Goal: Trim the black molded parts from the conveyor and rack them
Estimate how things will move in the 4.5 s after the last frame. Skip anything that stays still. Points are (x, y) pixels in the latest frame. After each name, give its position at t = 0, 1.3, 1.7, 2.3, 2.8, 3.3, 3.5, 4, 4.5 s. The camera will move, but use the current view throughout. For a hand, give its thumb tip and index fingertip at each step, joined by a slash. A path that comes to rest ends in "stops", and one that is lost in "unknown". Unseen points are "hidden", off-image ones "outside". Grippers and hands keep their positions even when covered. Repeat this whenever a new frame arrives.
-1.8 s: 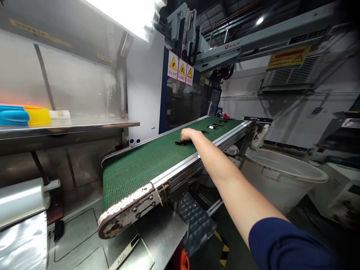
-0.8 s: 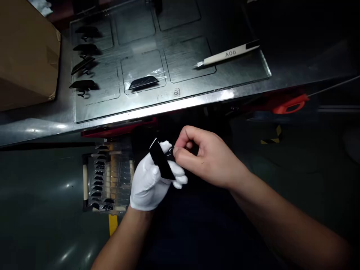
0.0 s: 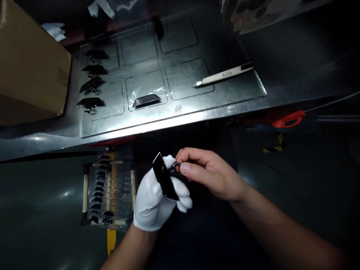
glossy black molded part: hidden hidden hidden hidden (178, 161) (191, 165) (187, 166) (187, 166) (188, 175)
curved black plastic sprue: hidden hidden hidden (206, 121) (187, 152) (194, 155) (191, 156) (190, 156) (196, 170)

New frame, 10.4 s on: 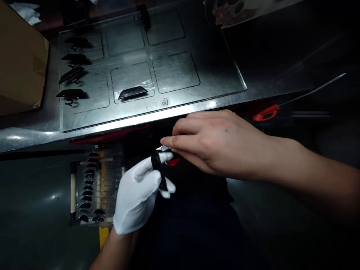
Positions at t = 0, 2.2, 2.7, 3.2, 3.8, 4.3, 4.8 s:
glossy black molded part: (159, 170) hidden (118, 156) (119, 159) (123, 157) (119, 157) (104, 160)
trimming knife marked A06: (165, 149) hidden (150, 135) (135, 156) (146, 162) (146, 162) (197, 67)

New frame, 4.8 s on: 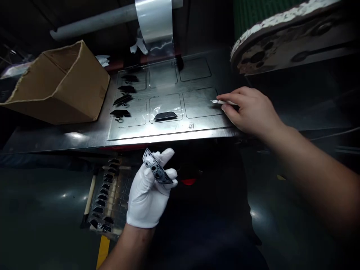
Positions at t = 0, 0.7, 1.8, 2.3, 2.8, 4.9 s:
glossy black molded part: (157, 167) (162, 168) hidden hidden hidden (166, 105)
trimming knife marked A06: (226, 103) (243, 101) (243, 101) (243, 101) (243, 101) (229, 103)
orange air blow gun: (297, 147) (297, 147) hidden hidden hidden (291, 142)

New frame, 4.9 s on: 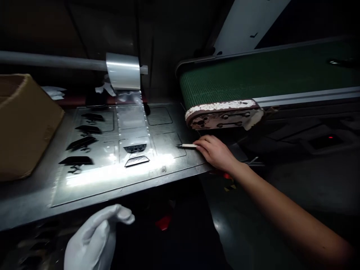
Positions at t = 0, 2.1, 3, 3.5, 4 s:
glossy black molded part: (137, 160) hidden hidden outside hidden
trimming knife marked A06: (190, 146) (196, 138) stops

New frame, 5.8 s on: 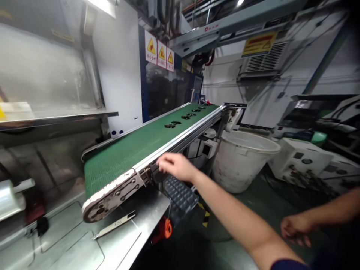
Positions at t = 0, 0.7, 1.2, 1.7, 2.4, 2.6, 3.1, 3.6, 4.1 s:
glossy black molded part: (169, 126) (163, 117) outside outside outside outside outside outside hidden
right hand: (161, 163)/(158, 165) (163, 116)/(166, 118) outside outside outside outside outside outside outside

